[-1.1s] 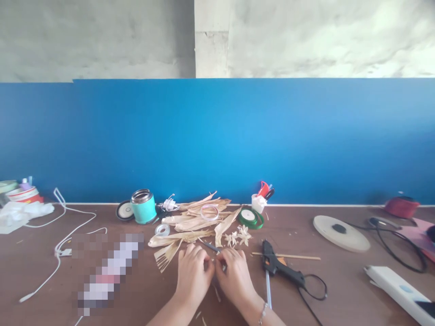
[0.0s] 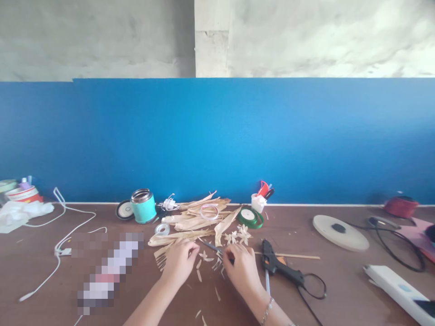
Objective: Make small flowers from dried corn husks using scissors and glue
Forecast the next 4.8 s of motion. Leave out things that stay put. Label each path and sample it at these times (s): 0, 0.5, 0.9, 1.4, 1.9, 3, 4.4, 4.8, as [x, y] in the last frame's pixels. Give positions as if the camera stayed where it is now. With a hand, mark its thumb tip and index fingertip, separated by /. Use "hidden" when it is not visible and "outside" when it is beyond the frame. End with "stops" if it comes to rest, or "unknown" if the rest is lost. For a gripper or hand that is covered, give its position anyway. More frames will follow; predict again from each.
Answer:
left hand: [196, 248]/[200, 252] [187, 255]/[194, 254] [192, 257]/[197, 257] [201, 259]/[202, 262] [203, 267]/[205, 271] [208, 260]/[211, 265] [206, 258]/[208, 264] [208, 258]/[213, 257]
right hand: [229, 255]/[225, 260] [229, 256]/[224, 262] [228, 256]/[223, 261] [228, 257]/[223, 263] [220, 263]/[215, 262] [222, 260]/[220, 265] [222, 258]/[219, 264] [223, 256]/[218, 261]

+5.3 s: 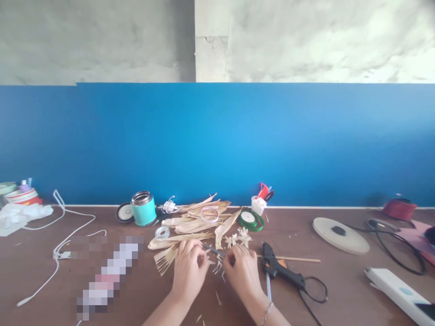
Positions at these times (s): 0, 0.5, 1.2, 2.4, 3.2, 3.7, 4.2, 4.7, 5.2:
fringed corn husk piece: [167, 257] [167, 257] hidden [173, 253] [202, 258] [213, 268] [210, 265] [215, 257] [218, 256]
left hand: [201, 255]/[205, 261] [202, 256]/[207, 262] [175, 242]/[182, 239] [160, 242]/[170, 229] [198, 241]/[194, 249] [208, 251]/[204, 260] [213, 260]/[215, 255] [212, 259]/[211, 265] [217, 263]/[213, 269]
right hand: [232, 258]/[228, 264] [228, 256]/[223, 261] [233, 253]/[227, 254] [232, 253]/[226, 256] [219, 255]/[214, 246] [213, 271]/[211, 264] [217, 261]/[220, 267] [219, 257]/[221, 262] [215, 264]/[215, 266]

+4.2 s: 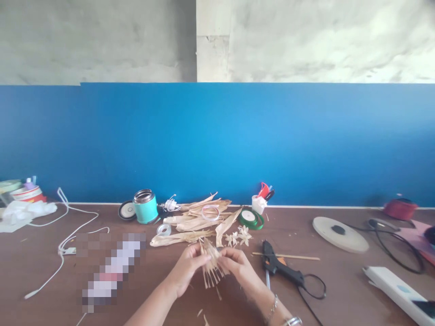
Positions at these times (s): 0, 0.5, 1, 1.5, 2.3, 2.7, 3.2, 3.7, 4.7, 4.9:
fringed corn husk piece: [211, 262] [216, 254] [219, 253] [224, 255] [212, 251] [191, 256] [171, 257] stops
thin corn husk strip: hidden hidden hidden [211, 264] hidden hidden [211, 255] [214, 257] [214, 251] [214, 253]
left hand: [214, 257]/[216, 252] [213, 256]/[212, 262] [218, 260]/[214, 265] [210, 255]/[208, 260] [208, 245]/[210, 251] [193, 233]/[190, 248] [215, 255]/[218, 251] [215, 255]/[210, 266] [213, 256]/[212, 261] [212, 259]/[212, 263]
right hand: [218, 258]/[220, 264] [220, 254]/[222, 259] [215, 261]/[216, 262] [219, 263]/[222, 269] [219, 257]/[222, 253] [216, 253]/[220, 262] [213, 260]/[218, 269] [213, 260]/[217, 267] [214, 258]/[216, 268] [218, 263]/[218, 273]

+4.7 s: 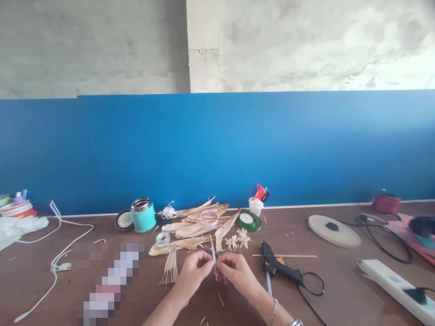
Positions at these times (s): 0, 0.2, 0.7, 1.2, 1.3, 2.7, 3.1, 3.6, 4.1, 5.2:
thin corn husk strip: [214, 256] [214, 258] [216, 270] [212, 256] [213, 257] [213, 260] [217, 265] [217, 265] [218, 266] [212, 258]
left hand: [214, 262]/[212, 267] [213, 265]/[212, 269] [216, 264]/[212, 270] [214, 257]/[211, 264] [215, 259]/[213, 263] [215, 260]/[218, 256] [217, 264]/[214, 274] [217, 266]/[218, 269] [218, 265]/[214, 276] [215, 257]/[216, 266]
right hand: [215, 264]/[217, 274] [219, 269]/[219, 279] [230, 261]/[229, 266] [215, 264]/[216, 268] [214, 267]/[219, 273] [213, 265]/[218, 274] [215, 274]/[217, 279] [216, 267]/[221, 279] [215, 272]/[219, 279] [223, 264]/[219, 272]

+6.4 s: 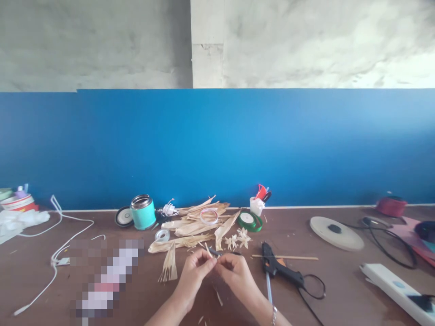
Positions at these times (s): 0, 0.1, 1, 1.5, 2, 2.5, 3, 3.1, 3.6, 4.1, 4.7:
thin corn husk strip: [211, 256] [211, 255] [215, 263] [216, 263] [214, 262] [216, 263] [209, 256] [209, 256] [214, 264] [216, 265] [214, 270]
left hand: [217, 258]/[211, 267] [217, 259]/[211, 267] [215, 258]/[212, 268] [217, 258]/[218, 264] [215, 255]/[218, 261] [217, 259]/[216, 267] [216, 260]/[207, 268] [216, 261]/[206, 268] [213, 256]/[217, 261] [218, 261]/[210, 272] [212, 255]/[206, 268]
right hand: [214, 264]/[216, 275] [213, 264]/[214, 275] [213, 271]/[216, 278] [211, 263]/[215, 276] [210, 271]/[215, 274] stops

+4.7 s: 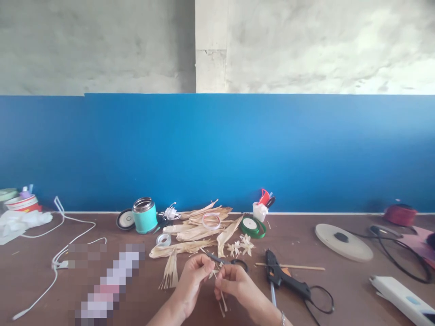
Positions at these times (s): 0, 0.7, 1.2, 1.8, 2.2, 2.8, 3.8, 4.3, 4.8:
thin corn husk strip: [216, 278] [212, 273] [216, 272] [216, 271] [213, 266] [210, 265] [214, 268] [215, 271] [219, 269]
left hand: [214, 262]/[208, 275] [212, 257]/[203, 272] [220, 271]/[218, 282] [221, 275]/[216, 285] [219, 267]/[211, 281] [214, 263]/[206, 278] [213, 260]/[209, 272] [220, 278]/[213, 285] [218, 270]/[219, 276]
right hand: [213, 280]/[219, 284] [213, 281]/[219, 286] [216, 277]/[216, 287] [213, 287]/[219, 288] [214, 284]/[222, 284] [215, 274]/[213, 289] [217, 275]/[223, 280] [222, 281]/[218, 285] [222, 266]/[224, 274]

